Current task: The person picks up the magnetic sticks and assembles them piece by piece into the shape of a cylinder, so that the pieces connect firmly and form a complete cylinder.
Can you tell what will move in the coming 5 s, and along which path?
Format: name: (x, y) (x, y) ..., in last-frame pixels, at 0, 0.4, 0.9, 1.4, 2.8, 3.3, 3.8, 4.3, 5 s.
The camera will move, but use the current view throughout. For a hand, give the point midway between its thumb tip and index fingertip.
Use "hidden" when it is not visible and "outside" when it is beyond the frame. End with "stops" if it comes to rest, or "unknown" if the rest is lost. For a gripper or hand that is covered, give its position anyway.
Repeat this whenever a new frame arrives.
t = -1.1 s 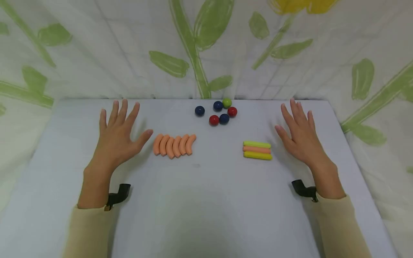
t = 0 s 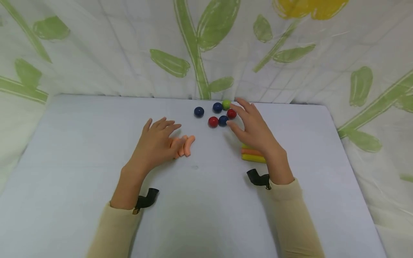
curved peach magnetic stick: (188, 145) (188, 145) (192, 141) (196, 143) (200, 142) (197, 140) (197, 139) (199, 139) (196, 146)
left hand: (178, 133) (191, 134) (190, 141) (196, 142) (202, 142) (201, 138) (199, 137) (200, 137) (197, 141)
right hand: (225, 115) (211, 117) (209, 122) (206, 124) (206, 120) stops

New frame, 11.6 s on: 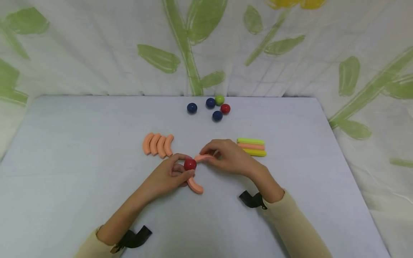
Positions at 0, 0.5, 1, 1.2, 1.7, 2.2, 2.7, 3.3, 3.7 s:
red magnetic ball: (190, 165) (188, 167) (189, 176) (188, 178) (187, 179) (188, 181) (188, 182) stops
curved peach magnetic stick: (193, 185) (194, 187) (198, 193) (197, 194) (197, 195) (202, 195) stops
curved peach magnetic stick: (204, 157) (202, 158) (200, 161) (199, 162) (197, 162) (197, 163) (196, 165) stops
right hand: (199, 158) (197, 160) (194, 164) (193, 165) (198, 161) (198, 161) (208, 131) (207, 119) (209, 118)

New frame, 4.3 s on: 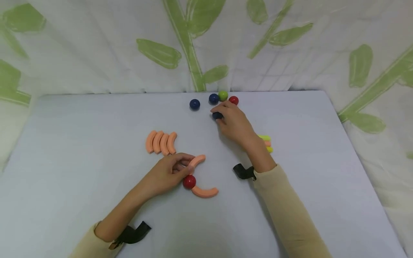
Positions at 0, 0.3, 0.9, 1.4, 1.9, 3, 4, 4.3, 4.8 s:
red magnetic ball: (189, 182) (189, 181) (189, 181) (190, 182) (190, 184) (190, 187) (192, 192) (193, 193) (194, 195)
curved peach magnetic stick: (205, 193) (205, 193) (206, 191) (207, 191) (208, 193) (209, 193) (211, 194) stops
curved peach magnetic stick: (194, 162) (194, 162) (193, 161) (194, 162) (192, 164) (190, 166) (188, 173) (188, 173) (188, 177)
dark blue magnetic ball: (217, 115) (217, 115) (216, 116) (212, 133) (211, 147) (206, 155) (201, 159) stops
right hand: (213, 116) (212, 116) (212, 117) (207, 133) (208, 149) (202, 158) (198, 159) (204, 147) (198, 122)

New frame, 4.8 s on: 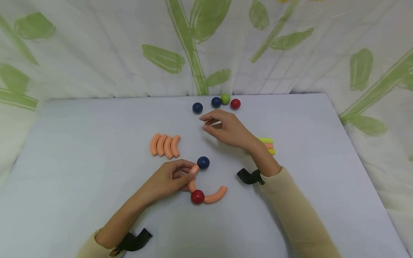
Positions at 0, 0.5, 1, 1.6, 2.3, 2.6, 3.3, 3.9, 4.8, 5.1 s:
right hand: (201, 124) (196, 119) (191, 112) (191, 114) (195, 114) (193, 114) stops

